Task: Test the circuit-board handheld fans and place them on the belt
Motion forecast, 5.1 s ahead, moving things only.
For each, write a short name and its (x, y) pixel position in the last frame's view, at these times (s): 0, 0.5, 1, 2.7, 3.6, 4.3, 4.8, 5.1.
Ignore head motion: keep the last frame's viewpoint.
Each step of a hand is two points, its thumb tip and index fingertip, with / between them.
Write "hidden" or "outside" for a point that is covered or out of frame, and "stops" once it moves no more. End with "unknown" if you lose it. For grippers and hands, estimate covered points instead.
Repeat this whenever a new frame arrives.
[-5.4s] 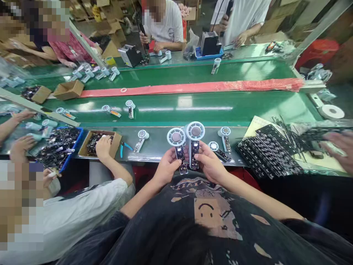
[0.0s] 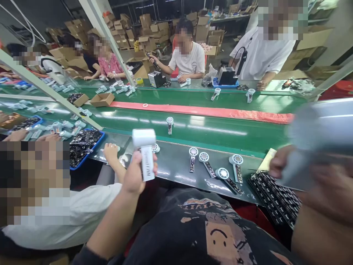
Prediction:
light blue handheld fan with exposed circuit board: (146, 151) (136, 145) (127, 139) (165, 162) (162, 122) (176, 126) (186, 138) (185, 141)
light blue handheld fan with exposed circuit board: hidden (230, 151) (219, 143) (205, 97) stops
light blue handheld fan with exposed circuit board: (170, 124) (170, 124) (170, 124) (170, 124) (182, 139) (197, 128) (209, 135) (208, 137)

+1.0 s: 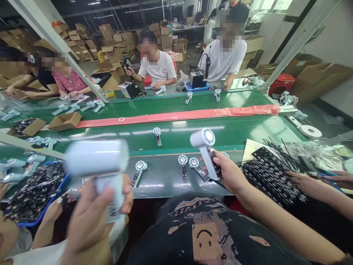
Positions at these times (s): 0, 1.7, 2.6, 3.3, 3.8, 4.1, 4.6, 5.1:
light blue handheld fan with exposed circuit board: (104, 173) (157, 178) (145, 139) (161, 142) (173, 152) (173, 156) (162, 160) (157, 153)
light blue handheld fan with exposed circuit board: (206, 150) (184, 104) (184, 104) (184, 104) (184, 104) (184, 104) hidden hidden
light blue handheld fan with exposed circuit board: (157, 135) (157, 135) (170, 153) (184, 144) (196, 148) (196, 150) (177, 154) (164, 149)
left hand: (119, 179)/(125, 175) (157, 175)/(156, 182) (142, 149)/(143, 139) (160, 154)/(160, 141) (179, 163)/(168, 151) (180, 168)/(167, 158) (167, 170)/(158, 162) (158, 164)/(156, 153)

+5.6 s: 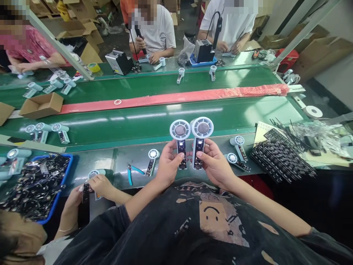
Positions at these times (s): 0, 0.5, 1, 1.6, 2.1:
light blue handheld fan with exposed circuit board: (181, 141) (182, 141) (183, 144) (181, 152) (180, 180)
light blue handheld fan with exposed circuit board: (200, 139) (202, 140) (205, 143) (205, 153) (222, 174)
left hand: (184, 153)/(177, 141) (184, 154)/(178, 140) (186, 157)/(178, 143) (186, 166)/(176, 150) (182, 189)/(178, 180)
right hand: (197, 152)/(200, 141) (198, 154)/(200, 142) (200, 157)/(203, 144) (200, 168)/(201, 151) (222, 183)/(218, 170)

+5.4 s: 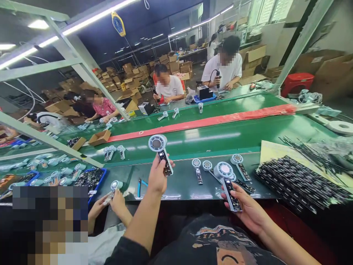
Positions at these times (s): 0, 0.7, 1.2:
light blue handheld fan with exposed circuit board: (161, 152) (176, 126) (176, 124)
left hand: (164, 159)/(163, 154) (178, 129)/(177, 128) (175, 129)/(174, 130)

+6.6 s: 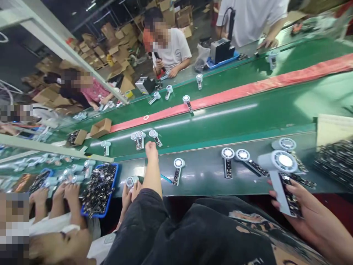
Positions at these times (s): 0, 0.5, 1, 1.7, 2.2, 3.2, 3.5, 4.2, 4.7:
light blue handheld fan with exposed circuit board: (282, 178) (287, 186) (254, 137) (252, 163) (288, 169) (272, 174) (267, 172) (259, 169) (259, 165)
light blue handheld fan with exposed circuit board: (155, 137) (157, 134) (210, 128) (246, 169) (341, 191) (288, 191) (271, 189) (255, 178) (254, 171)
right hand: (282, 186)/(281, 180) (284, 190)/(283, 188) (252, 151)/(250, 141) (254, 179)/(251, 163) (298, 192)/(282, 168) (279, 196)/(268, 173) (271, 194)/(264, 172) (262, 189)/(258, 170) (261, 184)/(257, 166)

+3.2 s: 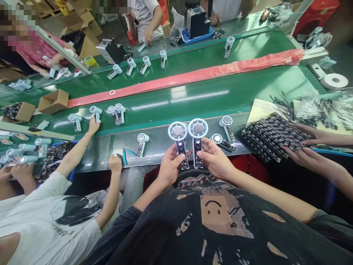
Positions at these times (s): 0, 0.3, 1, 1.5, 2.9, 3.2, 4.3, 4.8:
light blue handheld fan with exposed circuit board: (197, 140) (195, 139) (192, 137) (193, 135) (199, 147) (205, 160) hidden hidden
light blue handheld fan with exposed circuit board: (180, 142) (172, 142) (168, 137) (169, 132) (172, 148) (167, 161) hidden hidden
left hand: (186, 154)/(182, 144) (182, 153)/(180, 144) (179, 151)/(176, 141) (179, 147)/(177, 138) (175, 154)/(176, 151) (169, 167)/(167, 166) unknown
right hand: (196, 153)/(198, 140) (192, 153)/(196, 140) (188, 150)/(193, 139) (189, 147)/(194, 136) (197, 155)/(196, 149) (206, 165)/(206, 162) unknown

